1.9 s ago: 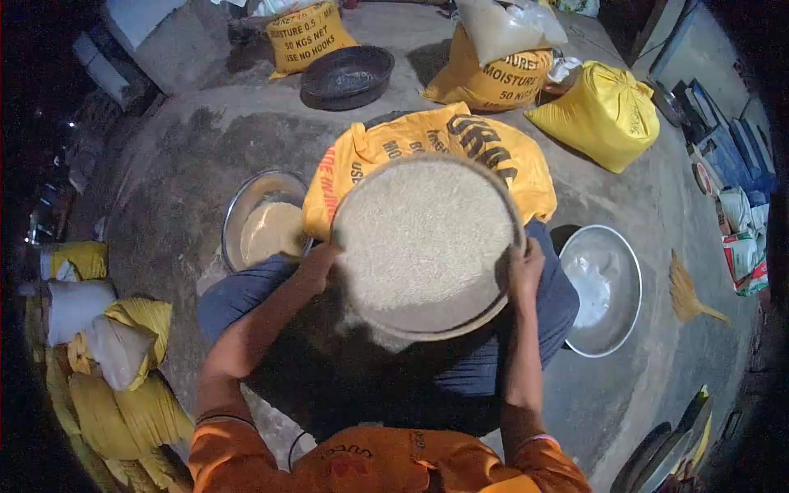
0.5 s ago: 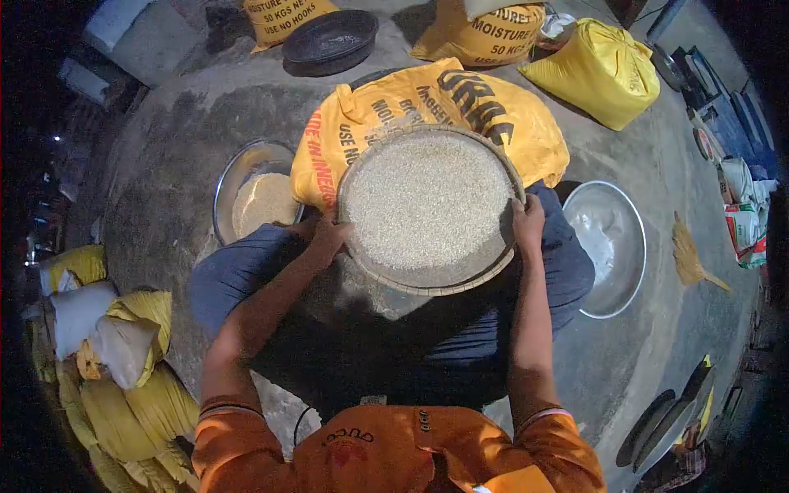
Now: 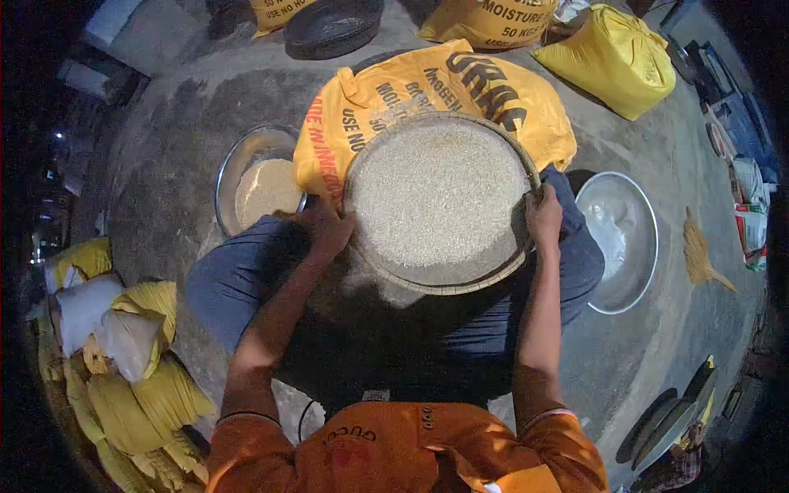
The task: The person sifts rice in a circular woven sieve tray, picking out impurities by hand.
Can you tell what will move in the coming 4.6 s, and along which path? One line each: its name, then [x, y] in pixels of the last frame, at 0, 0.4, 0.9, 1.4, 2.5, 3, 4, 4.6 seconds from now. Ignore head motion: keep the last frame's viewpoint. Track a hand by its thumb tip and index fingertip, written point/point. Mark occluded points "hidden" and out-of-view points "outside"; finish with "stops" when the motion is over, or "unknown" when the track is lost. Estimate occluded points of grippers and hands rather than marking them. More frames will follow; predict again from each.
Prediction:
left hand: [352, 215]/[337, 199] [439, 208]/[441, 206] [443, 210]/[442, 203] [431, 200]/[430, 199] [459, 205]/[463, 215] [459, 207]/[462, 215] [435, 231]/[434, 227] [452, 222]/[452, 220]
right hand: [531, 196]/[541, 189] [522, 190]/[520, 186] [508, 196]/[504, 194] [498, 194]/[494, 194] [468, 205]/[462, 203] [472, 201]/[470, 205] [535, 200]/[534, 195] [524, 193]/[521, 193]

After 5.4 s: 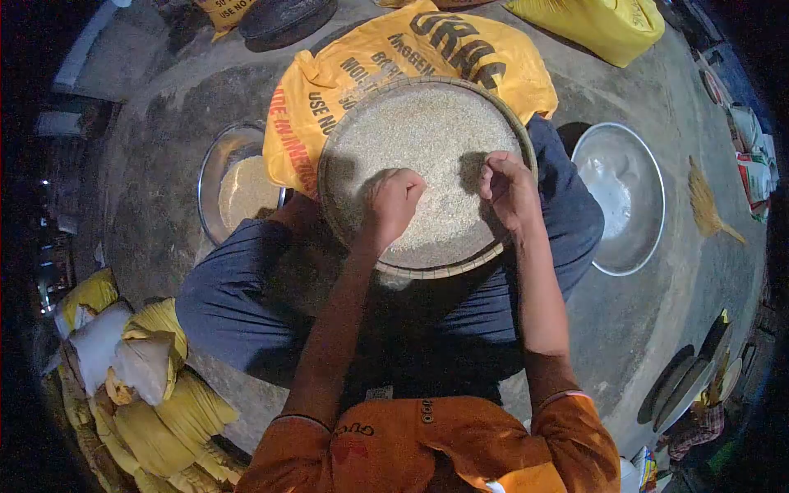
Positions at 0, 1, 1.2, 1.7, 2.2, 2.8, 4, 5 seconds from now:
left hand: [422, 186]/[419, 186] [442, 193]/[441, 192] [430, 186]/[428, 186] [455, 190]/[456, 189] [435, 195]/[428, 191] [420, 166]/[430, 164] [423, 174]/[424, 171] [407, 180]/[406, 180]
right hand: [493, 160]/[489, 161] [498, 155]/[493, 164] [498, 155]/[493, 164] [472, 165]/[469, 170] [522, 152]/[516, 160] [526, 153]/[520, 160] [518, 152]/[513, 159] [499, 154]/[494, 161]

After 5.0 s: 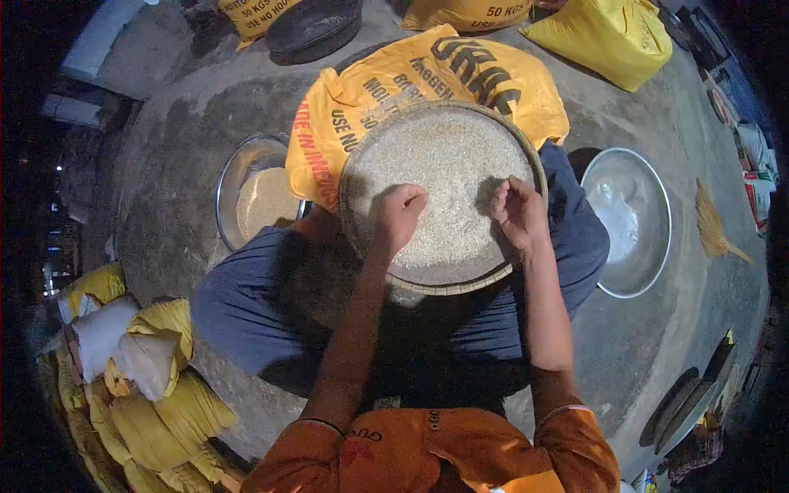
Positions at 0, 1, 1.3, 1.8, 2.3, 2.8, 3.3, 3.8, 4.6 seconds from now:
left hand: [425, 199]/[424, 200] [439, 203]/[437, 208] [438, 204]/[433, 204] [448, 206]/[444, 204] [440, 206]/[434, 205] [469, 202]/[474, 193] [442, 205]/[450, 203] [474, 243]/[475, 239] [459, 224]/[456, 224]
right hand: [513, 178]/[508, 184] [507, 186]/[503, 188] [533, 177]/[533, 182] [522, 180]/[521, 187] [513, 182]/[510, 185] [516, 181]/[511, 182] [527, 181]/[523, 181] [526, 187]/[523, 180] [513, 190]/[510, 185]

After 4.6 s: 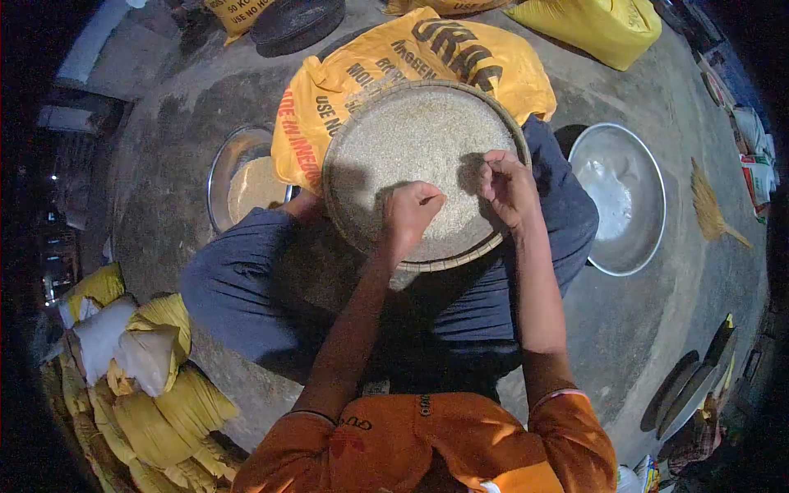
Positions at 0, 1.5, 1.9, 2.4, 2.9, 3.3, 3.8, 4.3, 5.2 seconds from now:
left hand: [440, 199]/[437, 198] [440, 203]/[437, 199] [436, 195]/[432, 192] [442, 199]/[439, 198] [432, 185]/[438, 190] [423, 186]/[429, 192] [429, 223]/[429, 215] [430, 223]/[427, 217] [415, 221]/[417, 224]
right hand: [493, 161]/[489, 157] [491, 154]/[489, 166] [476, 161]/[470, 169] [485, 156]/[478, 164] [463, 168]/[459, 174] [472, 165]/[465, 168] [477, 163]/[470, 166] [479, 161]/[471, 165] [471, 167]/[463, 173]

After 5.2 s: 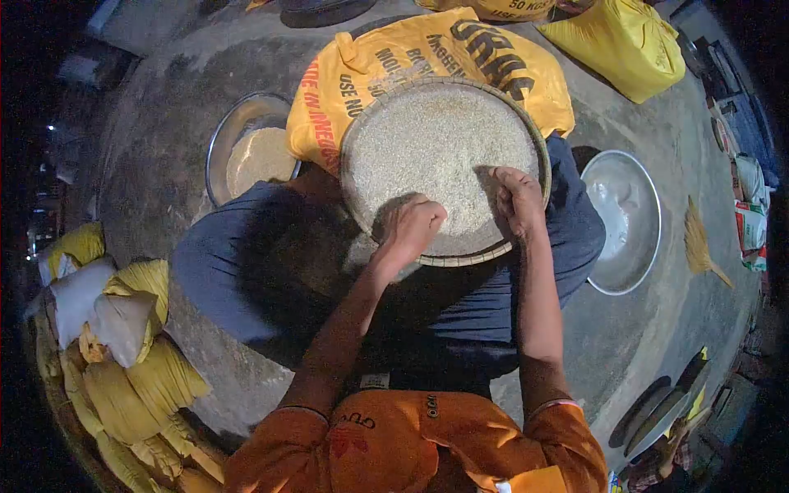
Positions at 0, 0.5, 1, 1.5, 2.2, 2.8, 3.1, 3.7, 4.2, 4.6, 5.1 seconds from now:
left hand: [438, 215]/[438, 218] [432, 211]/[430, 212] [420, 205]/[420, 203] [453, 149]/[452, 137] [404, 194]/[404, 184] [435, 172]/[432, 157] [459, 201]/[459, 185] [408, 204]/[409, 195] [398, 183]/[396, 176] [391, 158]/[392, 156] [427, 168]/[427, 170]

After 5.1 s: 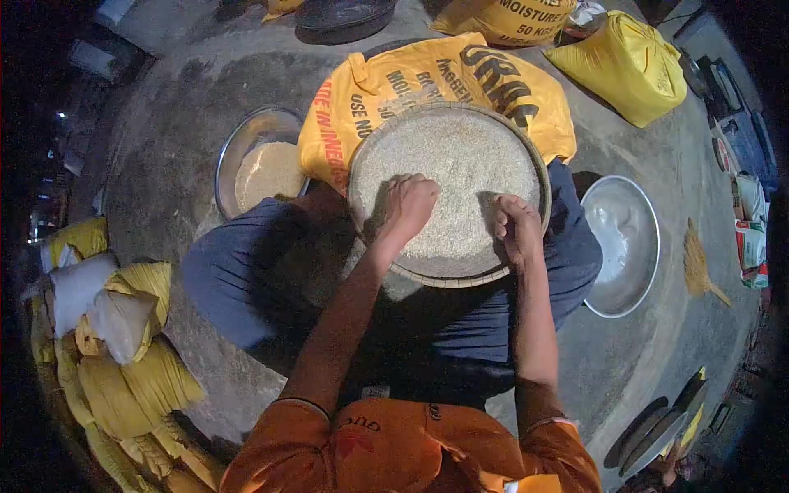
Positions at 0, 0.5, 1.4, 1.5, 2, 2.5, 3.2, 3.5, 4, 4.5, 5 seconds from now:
left hand: [432, 192]/[432, 193] [440, 197]/[439, 197] [435, 197]/[432, 200] [436, 197]/[433, 201] [413, 188]/[408, 186] [396, 195]/[393, 194] [409, 218]/[403, 206] [417, 221]/[415, 212] [413, 188]/[404, 169] [443, 198]/[443, 186] [469, 209]/[471, 205]

